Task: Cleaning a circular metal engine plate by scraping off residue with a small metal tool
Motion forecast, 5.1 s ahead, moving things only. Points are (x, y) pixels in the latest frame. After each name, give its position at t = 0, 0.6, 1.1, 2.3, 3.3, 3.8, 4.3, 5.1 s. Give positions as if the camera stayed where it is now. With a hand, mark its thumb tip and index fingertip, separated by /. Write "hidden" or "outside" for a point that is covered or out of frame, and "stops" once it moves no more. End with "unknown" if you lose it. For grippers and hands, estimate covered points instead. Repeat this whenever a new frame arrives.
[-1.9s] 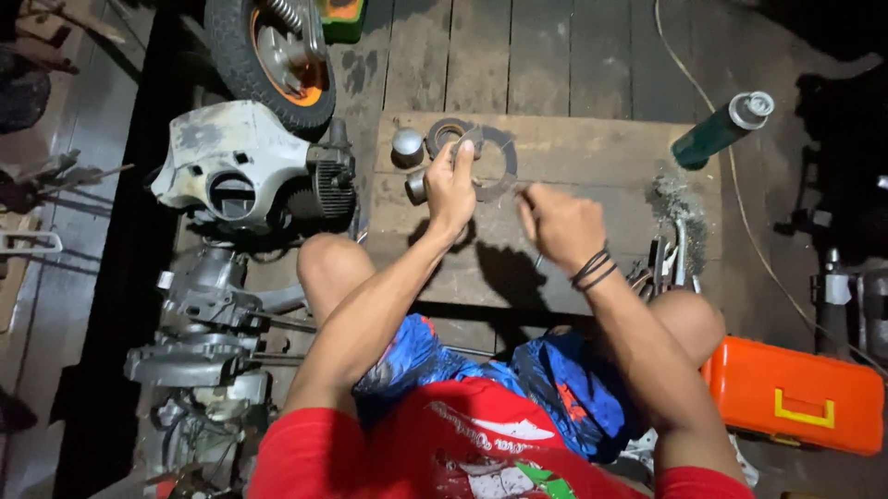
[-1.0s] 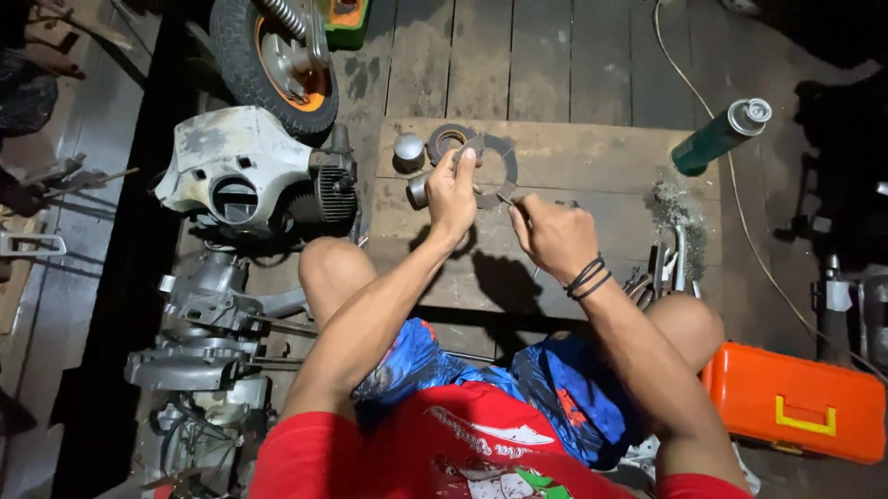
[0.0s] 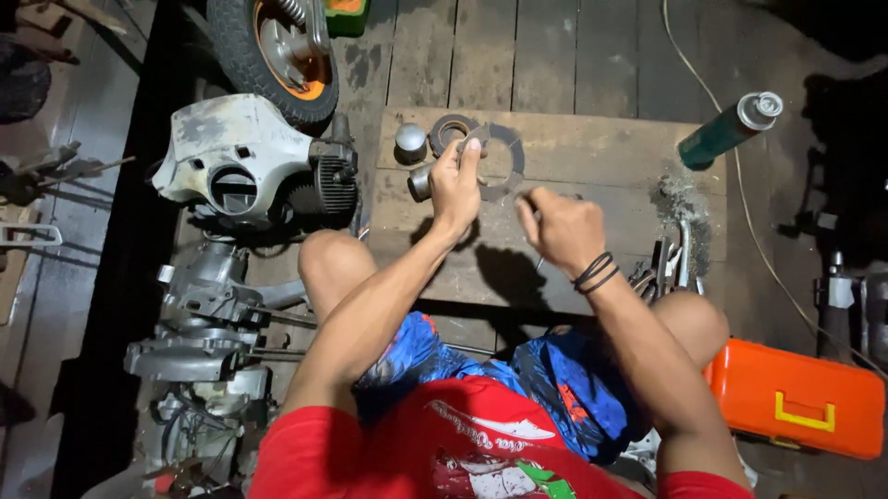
thin metal scraping tool: (524, 198) (526, 190) (517, 189) (515, 184) (519, 192) (520, 189) (520, 189) (503, 192)

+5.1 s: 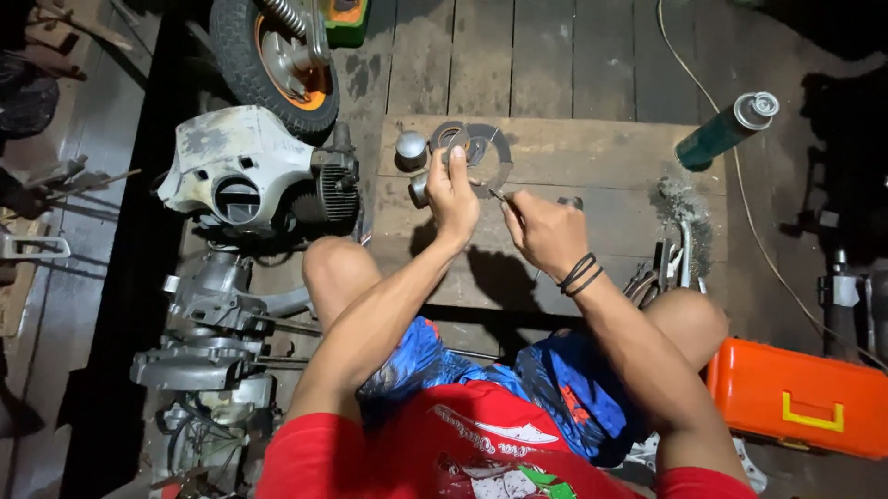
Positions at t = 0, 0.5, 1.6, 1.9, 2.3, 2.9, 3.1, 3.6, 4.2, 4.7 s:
thin metal scraping tool: (499, 197) (496, 198) (520, 190) (510, 196) (510, 195) (516, 189) (521, 187) (522, 186) (515, 194) (522, 200)
right hand: (509, 207)/(516, 210) (508, 208)/(516, 214) (523, 200)/(535, 208) (517, 204)/(529, 211) (517, 204)/(528, 210) (524, 198)/(530, 200) (527, 197)/(534, 197) (528, 194)/(535, 197) (523, 204)/(533, 208) (522, 210)/(534, 213)

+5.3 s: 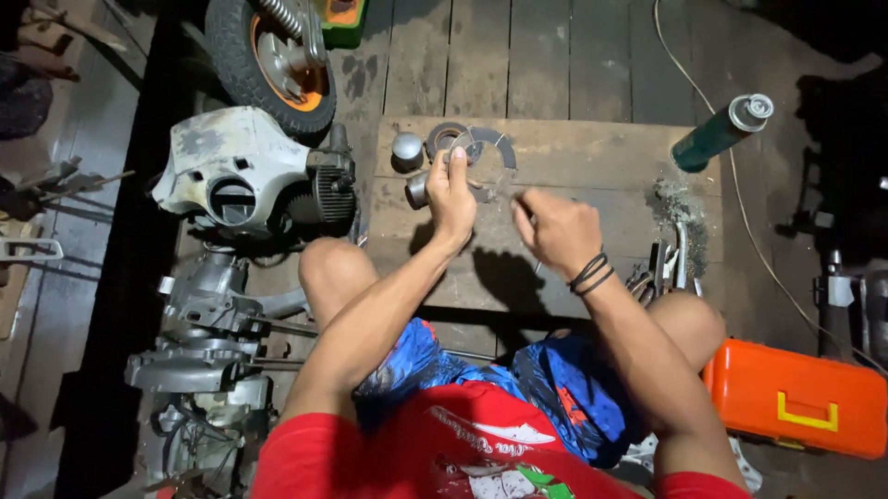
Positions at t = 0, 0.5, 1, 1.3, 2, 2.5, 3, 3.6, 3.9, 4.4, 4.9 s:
thin metal scraping tool: (516, 198) (505, 198) (521, 194) (505, 198) (526, 191) (517, 184) (508, 193) (522, 185) (527, 193) (525, 198) (539, 186)
right hand: (516, 206)/(529, 214) (512, 206)/(521, 210) (518, 201)/(534, 207) (513, 206)/(524, 211) (525, 197)/(539, 203) (525, 192)/(534, 197) (512, 200)/(528, 212) (532, 191)/(538, 196) (526, 198)/(538, 207) (521, 207)/(534, 212) (541, 192)/(546, 196)

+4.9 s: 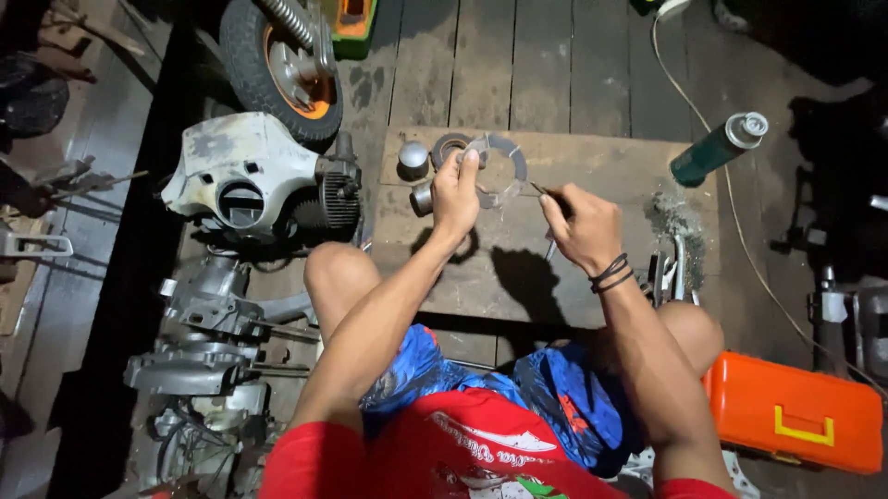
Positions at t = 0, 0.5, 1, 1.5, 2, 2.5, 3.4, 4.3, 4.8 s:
ring-shaped metal clutch plate: (494, 171) (492, 173) (508, 196) (525, 175) (503, 149) (476, 131) (481, 139) stops
thin metal scraping tool: (544, 191) (567, 186) (579, 222) (575, 218) (572, 190) (537, 221) (519, 180) (510, 183) (515, 176)
left hand: (473, 155)/(481, 169) (493, 165)/(487, 167) (504, 180)/(502, 181) (495, 162)/(506, 164) (487, 161)/(496, 168) (467, 150)/(472, 143) (465, 156)/(471, 153) (467, 163)/(471, 159) (469, 164)/(472, 160)
right hand: (546, 197)/(550, 201) (567, 187)/(566, 185) (555, 194)/(552, 199) (561, 186)/(559, 189) (555, 187)/(552, 207) (529, 228)/(536, 228) (538, 207)/(527, 186) (535, 208)/(518, 192) (543, 202)/(525, 185)

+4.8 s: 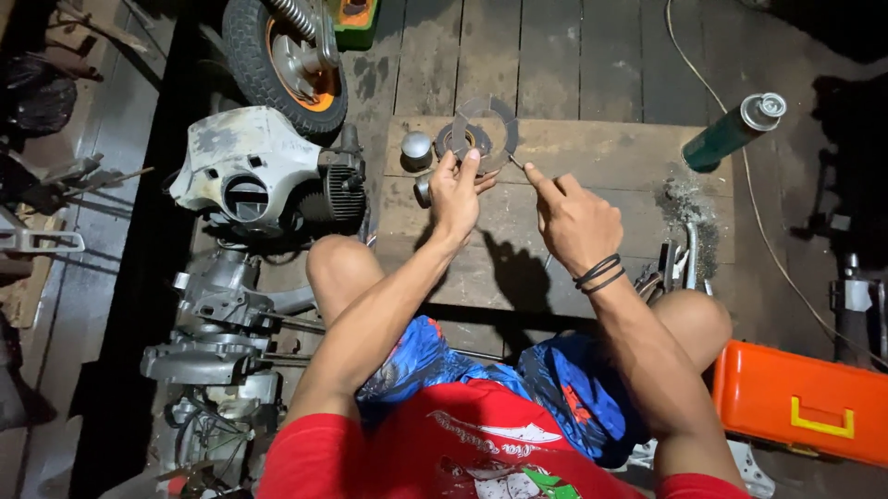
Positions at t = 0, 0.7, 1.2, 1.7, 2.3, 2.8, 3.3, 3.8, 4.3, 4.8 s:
thin metal scraping tool: (519, 165) (517, 166) (523, 163) (515, 166) (521, 159) (505, 163) stops
right hand: (548, 191)/(530, 173) (545, 196)/(527, 175) (547, 196)/(532, 173) (542, 197)/(526, 178) (548, 189)/(533, 167) (530, 192)/(516, 174) (532, 192)/(520, 172) (527, 204)/(516, 175) (528, 197)/(514, 173) (529, 191)/(514, 170)

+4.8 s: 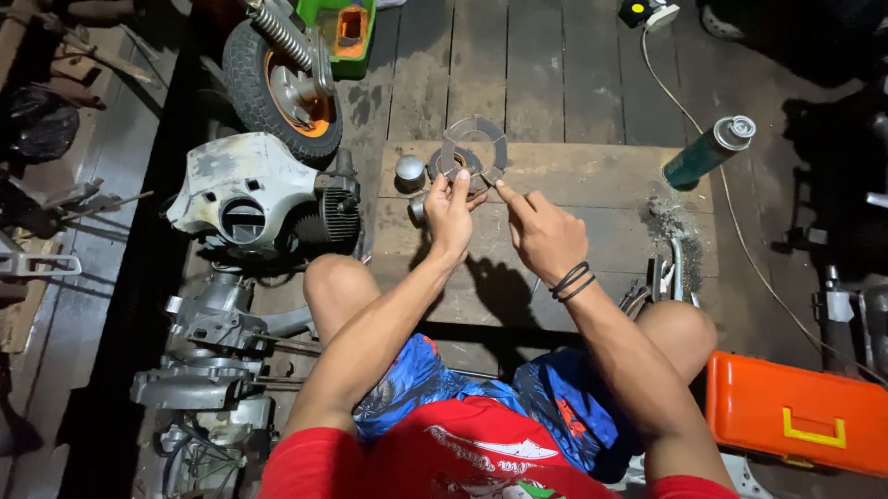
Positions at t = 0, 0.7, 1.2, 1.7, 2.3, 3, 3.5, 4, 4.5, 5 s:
thin metal scraping tool: (488, 182) (481, 192) (484, 187) (481, 191) (478, 193) (500, 179) (486, 190) (483, 195) (485, 197) (502, 194)
right hand: (515, 209)/(501, 190) (508, 219)/(492, 198) (511, 214)/(495, 194) (506, 219)/(491, 198) (504, 224)/(490, 202) (525, 212)/(513, 188) (512, 220)/(496, 198) (510, 223)/(496, 202) (512, 222)/(497, 205) (526, 221)/(514, 199)

